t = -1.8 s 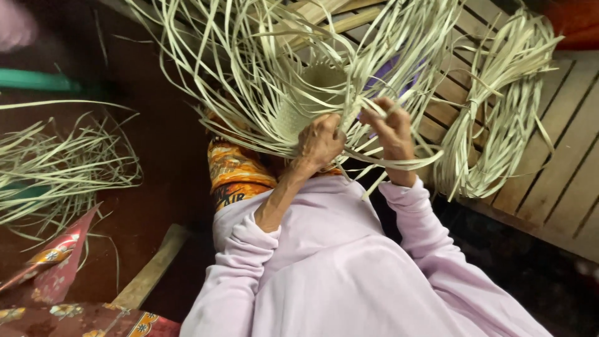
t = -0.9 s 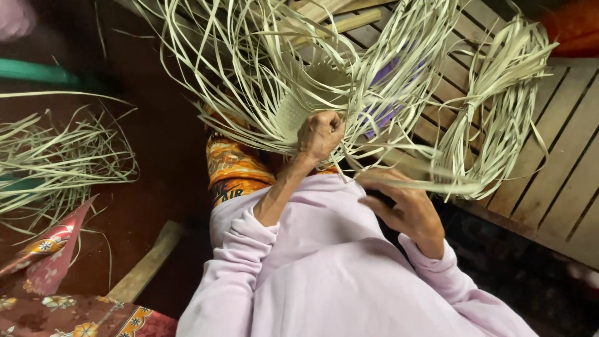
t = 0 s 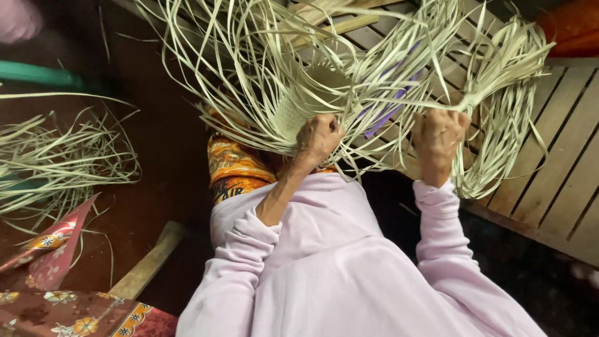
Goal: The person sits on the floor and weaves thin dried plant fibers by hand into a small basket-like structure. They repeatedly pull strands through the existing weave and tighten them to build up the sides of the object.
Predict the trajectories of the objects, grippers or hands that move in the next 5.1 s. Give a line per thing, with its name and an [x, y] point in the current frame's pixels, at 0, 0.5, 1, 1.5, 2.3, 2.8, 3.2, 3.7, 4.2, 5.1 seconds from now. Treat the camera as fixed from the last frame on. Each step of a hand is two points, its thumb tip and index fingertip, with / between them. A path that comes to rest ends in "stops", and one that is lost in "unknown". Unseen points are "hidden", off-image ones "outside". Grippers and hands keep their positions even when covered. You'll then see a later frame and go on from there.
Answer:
left hand: [342, 128]/[337, 133] [342, 119]/[340, 119] [342, 121]/[341, 125] [343, 113]/[333, 127] [364, 128]/[365, 122] [362, 131]/[360, 129] [329, 125]/[325, 127] [329, 130]/[331, 132] [325, 130]/[327, 132] [328, 131]/[334, 133]
right hand: [414, 116]/[420, 122] [345, 122]/[344, 113] [349, 126]/[352, 124] [591, 153]/[577, 152] [431, 121]/[420, 125] [447, 122]/[434, 124] [527, 57]/[520, 43] [336, 121]/[332, 119] [338, 139]/[336, 138] [341, 136]/[340, 139]

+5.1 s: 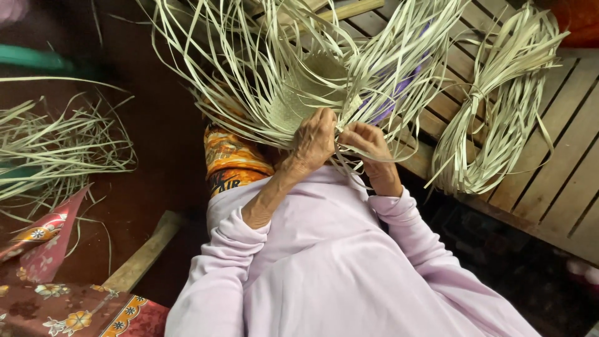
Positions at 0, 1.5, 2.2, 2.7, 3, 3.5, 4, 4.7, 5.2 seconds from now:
left hand: [328, 122]/[334, 124] [335, 115]/[334, 117] [336, 122]/[333, 123] [334, 115]/[339, 116] [336, 114]/[335, 116] [337, 111]/[333, 115] [343, 112]/[334, 119] [338, 116]/[332, 121] [342, 111]/[339, 107]
right hand: [342, 128]/[340, 131] [350, 123]/[349, 125] [359, 102]/[360, 99] [340, 103]/[341, 104] [351, 112]/[352, 114] [352, 173]/[361, 137] [338, 126]/[344, 122] [408, 108]/[407, 99] [344, 107]/[341, 100]

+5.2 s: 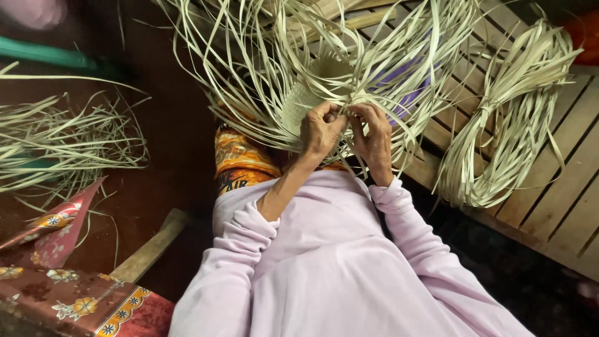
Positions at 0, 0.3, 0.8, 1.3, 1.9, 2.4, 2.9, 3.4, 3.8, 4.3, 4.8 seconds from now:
partly woven fiber basket with loose strands: [319, 96] [318, 94] [317, 93] [321, 95] [327, 85] [318, 88] [318, 90] [321, 90] [324, 89] [329, 90] [330, 89]
left hand: [349, 119]/[346, 115] [345, 117]/[348, 112] [345, 115]/[343, 110] [350, 110]/[343, 116] [371, 138]/[364, 149] [349, 101]/[345, 94] [326, 109]/[324, 105] [322, 118]/[315, 123] [323, 121]/[325, 120] stops
right hand: [351, 114]/[348, 107] [348, 116]/[347, 108] [349, 116]/[348, 108] [351, 125]/[358, 124] [490, 124]/[486, 125] [516, 99]/[525, 89] unknown

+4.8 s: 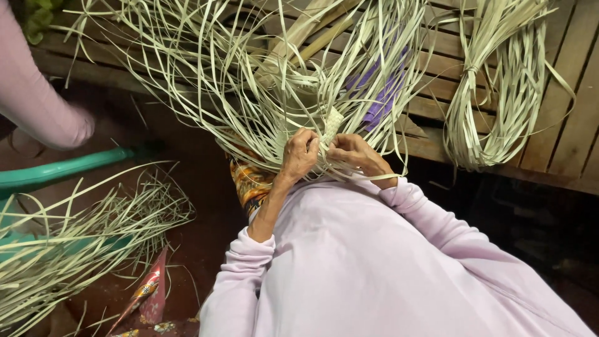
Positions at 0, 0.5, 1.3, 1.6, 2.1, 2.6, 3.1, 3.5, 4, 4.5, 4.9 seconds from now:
left hand: [315, 140]/[317, 141] [320, 142]/[319, 140] [317, 138]/[317, 143] [319, 134]/[318, 140] [319, 135]/[319, 138] [322, 137]/[320, 138] [319, 136]/[319, 140] [324, 132]/[325, 137] [325, 134]/[325, 136] [322, 133]/[318, 147] [326, 130]/[323, 129]
right hand: [325, 154]/[329, 156] [315, 133]/[315, 136] [325, 142]/[327, 139] [330, 139]/[331, 140] [328, 135]/[329, 141] [326, 125]/[326, 126] [321, 132]/[323, 125] [326, 147]/[329, 137] [364, 116]/[363, 115] [378, 78]/[414, 41] [327, 135]/[323, 128]

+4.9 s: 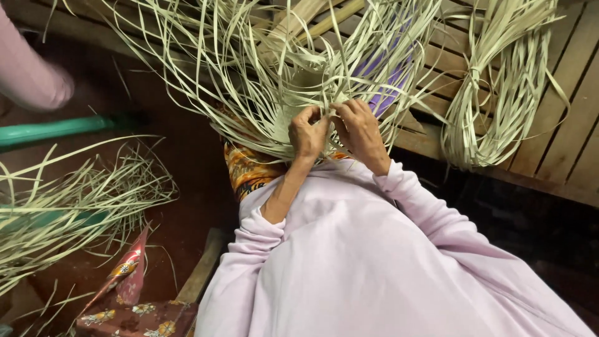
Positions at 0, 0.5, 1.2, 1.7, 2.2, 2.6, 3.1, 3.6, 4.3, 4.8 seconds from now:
left hand: [331, 114]/[328, 113] [329, 115]/[325, 114] [330, 109]/[322, 120] [328, 112]/[321, 106] [311, 121]/[313, 127] [315, 123]/[314, 123] [318, 123]/[319, 124] [318, 121]/[318, 123] [325, 124]/[324, 126] [321, 123]/[321, 121]
right hand: [333, 118]/[330, 110] [329, 114]/[337, 112] [473, 116]/[478, 107] [387, 111]/[385, 110] [417, 46]/[427, 24] [311, 121]/[315, 119] [322, 137]/[323, 138] [325, 137]/[329, 141] [324, 112]/[325, 120] [321, 108]/[325, 108]

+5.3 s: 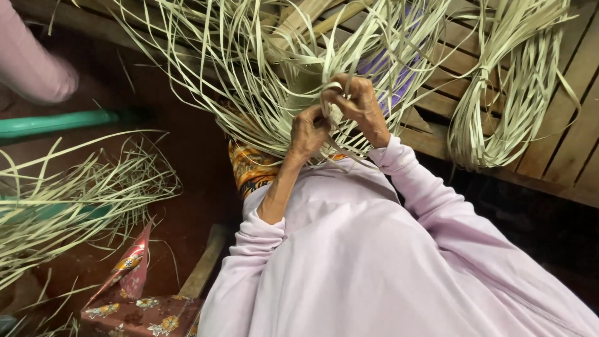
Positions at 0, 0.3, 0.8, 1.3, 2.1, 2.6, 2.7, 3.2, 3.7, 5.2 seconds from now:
left hand: [331, 121]/[332, 117] [326, 112]/[326, 122] [325, 116]/[324, 118] [330, 119]/[329, 118] [330, 119]/[333, 115] [331, 111]/[332, 116] [332, 109]/[331, 116] [331, 112]/[328, 119] [336, 115]/[332, 120] [337, 110]/[333, 120]
right hand: [320, 92]/[325, 97] [334, 105]/[336, 106] [337, 132]/[338, 133] [336, 106]/[332, 112] [327, 106]/[334, 108] [338, 110]/[344, 115] [335, 121]/[342, 123] [414, 55]/[416, 62] [352, 98]/[352, 93] [340, 126]/[346, 123]

